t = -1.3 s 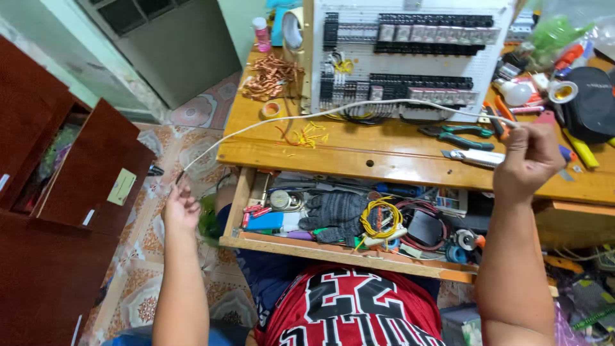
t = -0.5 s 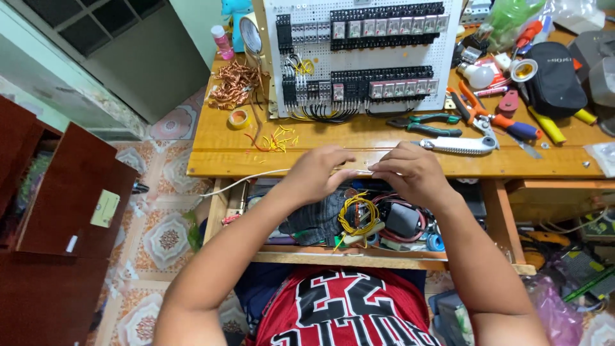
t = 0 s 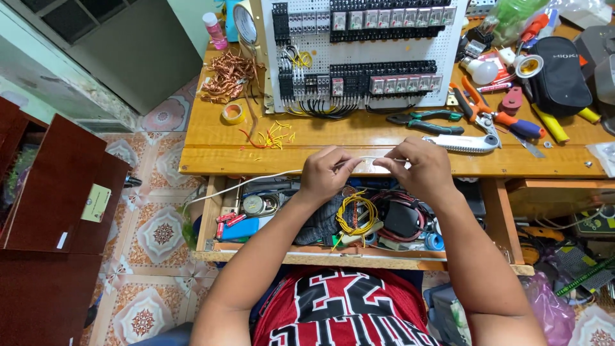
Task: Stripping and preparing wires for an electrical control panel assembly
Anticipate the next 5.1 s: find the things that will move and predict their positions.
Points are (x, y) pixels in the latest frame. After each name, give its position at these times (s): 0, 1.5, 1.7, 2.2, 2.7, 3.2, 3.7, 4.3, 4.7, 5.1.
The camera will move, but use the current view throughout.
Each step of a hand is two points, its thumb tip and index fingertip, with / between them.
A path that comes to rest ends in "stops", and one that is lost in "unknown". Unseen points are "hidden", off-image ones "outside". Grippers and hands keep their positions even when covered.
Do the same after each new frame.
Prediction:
white cable: (264, 177) (249, 186) (244, 192) (244, 190) (251, 183) (252, 182) (249, 185) (241, 197) (235, 197) (234, 198)
white utility knife: (461, 143) (449, 146) (444, 132) (365, 172) (360, 167) (364, 173) (359, 168) (356, 171) (360, 176) (365, 182)
left hand: (358, 160)/(350, 164) (326, 143)/(329, 145) (328, 144)/(332, 141) (338, 152)/(342, 152) (349, 157)/(349, 157) (350, 154)/(349, 152) (345, 151)/(345, 152) (343, 154)/(345, 159) (342, 155)/(346, 165) (348, 160)/(352, 172)
right hand: (379, 160)/(389, 159) (440, 153)/(444, 140) (439, 142)/(447, 124) (367, 165)/(351, 145) (365, 164)/(351, 148) (364, 162)/(347, 144) (356, 168)/(345, 144) (354, 171)/(349, 141) (354, 176)/(347, 145) (357, 178)/(344, 146)

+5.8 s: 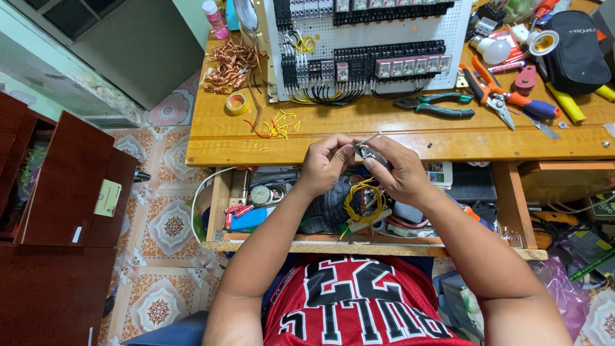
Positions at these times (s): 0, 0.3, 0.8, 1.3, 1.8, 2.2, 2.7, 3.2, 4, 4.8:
white cable: (219, 172) (223, 172) (253, 176) (244, 196) (254, 165) (253, 162) (250, 167) (238, 195) (221, 175) (235, 213)
white utility knife: (374, 157) (371, 154) (375, 174) (364, 152) (378, 177) (380, 178) (379, 175) (374, 166) (387, 179) (434, 126)
left hand: (353, 145)/(359, 152) (352, 143)/(353, 143) (352, 142)/(348, 152) (351, 148)/(353, 159) (346, 149)/(348, 147) (347, 148)/(347, 151) (347, 138)/(362, 133) (350, 145)/(356, 151) (366, 169)/(369, 177) (348, 138)/(350, 136)
right hand: (364, 160)/(358, 139) (366, 152)/(359, 131) (367, 151)/(356, 144) (365, 154)/(360, 142) (365, 152)/(358, 147) (366, 153)/(357, 149) (375, 151)/(366, 138) (362, 169)/(362, 146) (387, 186)/(372, 163) (406, 132)/(403, 112)

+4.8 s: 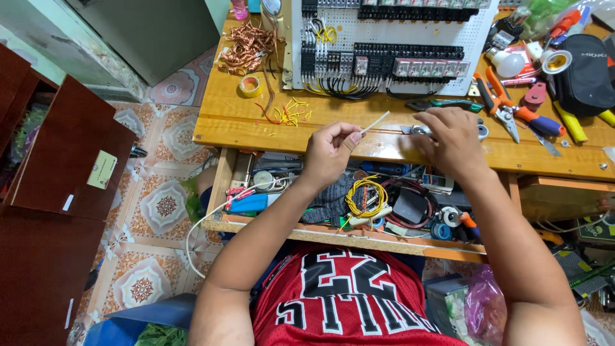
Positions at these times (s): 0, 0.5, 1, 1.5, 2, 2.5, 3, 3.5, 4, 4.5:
white cable: (240, 194) (251, 177) (252, 160) (254, 159) (249, 174) (249, 150) (248, 149) (246, 154) stops
left hand: (360, 133)/(362, 131) (374, 151)/(375, 155) (368, 147)/(365, 148) (367, 154)/(364, 156) (362, 142)/(361, 147) (358, 135)/(356, 134) (361, 137)/(358, 137) (357, 136)/(359, 139) (355, 143)/(351, 154) (357, 134)/(351, 145)
right hand: (415, 134)/(415, 114) (382, 141)/(375, 152) (378, 149)/(390, 155) (366, 160)/(373, 184) (364, 144)/(366, 169) (355, 163)/(362, 179) (359, 164)/(365, 177) (364, 142)/(376, 152) (353, 159)/(355, 177) (346, 167)/(355, 185)

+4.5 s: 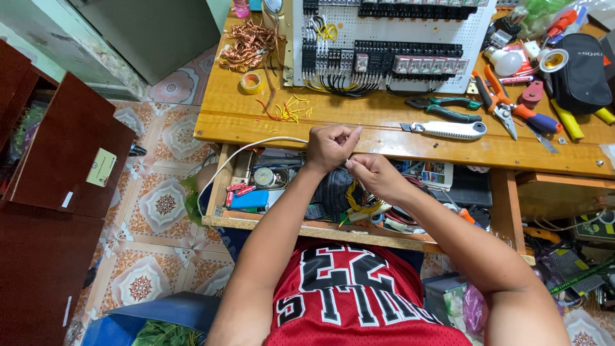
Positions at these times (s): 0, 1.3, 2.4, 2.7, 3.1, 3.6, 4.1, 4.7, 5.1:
white cable: (246, 146) (246, 149) (257, 163) (263, 159) (255, 166) (260, 168) (259, 163) (266, 161) (266, 161)
white utility knife: (447, 129) (447, 129) (447, 129) (447, 129) (439, 129) (438, 119) (368, 161) (372, 160) (373, 158)
left hand: (359, 129)/(353, 140) (358, 135)/(354, 146) (367, 155)/(365, 158) (370, 142)/(370, 143) (349, 124)/(350, 126) (345, 120)/(347, 119) (345, 125)/(346, 118) (354, 129)/(356, 122) (354, 131)/(356, 126)
right hand: (348, 162)/(356, 180) (372, 144)/(367, 168) (376, 145)/(369, 163) (383, 139)/(384, 154) (430, 128)/(435, 110) (434, 127)/(439, 110) (367, 145)/(353, 125) (372, 142)/(361, 119) (372, 142)/(361, 119)

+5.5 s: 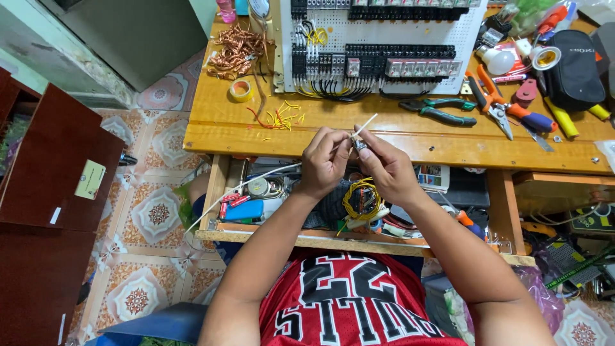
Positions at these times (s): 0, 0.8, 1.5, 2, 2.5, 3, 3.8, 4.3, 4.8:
white cable: (258, 177) (249, 187) (247, 177) (242, 175) (228, 160) (251, 179) (246, 180) (240, 185) (245, 166)
white utility knife: (362, 149) (370, 152) (363, 149) (367, 155) (376, 166) (449, 133) (439, 133) stops
left hand: (348, 138)/(351, 138) (354, 146)/(361, 152) (351, 138)/(352, 137) (360, 146)/(359, 147) (359, 168)/(360, 175) (352, 140)/(353, 137) (359, 150)/(364, 150) (361, 167)/(361, 170) (359, 155)/(361, 152)
right hand: (365, 152)/(359, 128) (374, 161)/(369, 148) (366, 155)/(360, 134) (372, 161)/(365, 148) (384, 177)/(372, 163) (422, 132)/(416, 117) (372, 154)/(374, 150) (364, 161)/(363, 174) (373, 157)/(377, 160)

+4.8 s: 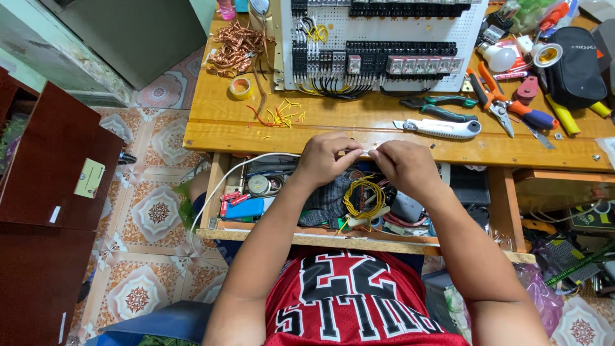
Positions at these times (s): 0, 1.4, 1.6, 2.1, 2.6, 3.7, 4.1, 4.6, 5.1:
white cable: (245, 161) (244, 150) (244, 149) (247, 148) (245, 145) (239, 149) (242, 151) (244, 150) (252, 154)
left hand: (360, 150)/(362, 148) (356, 153)/(353, 157) (356, 153)/(351, 158) (359, 147)/(352, 156) (357, 146)/(340, 160) (358, 148)/(348, 150) (362, 156)/(350, 154) (360, 157)/(348, 154) (362, 148)/(364, 149)
right hand: (374, 152)/(378, 155) (367, 162)/(358, 161) (362, 165)/(360, 164) (368, 155)/(367, 161) (353, 163)/(359, 188) (359, 154)/(358, 175) (368, 154)/(367, 164) (368, 156)/(364, 167) (376, 147)/(382, 140)

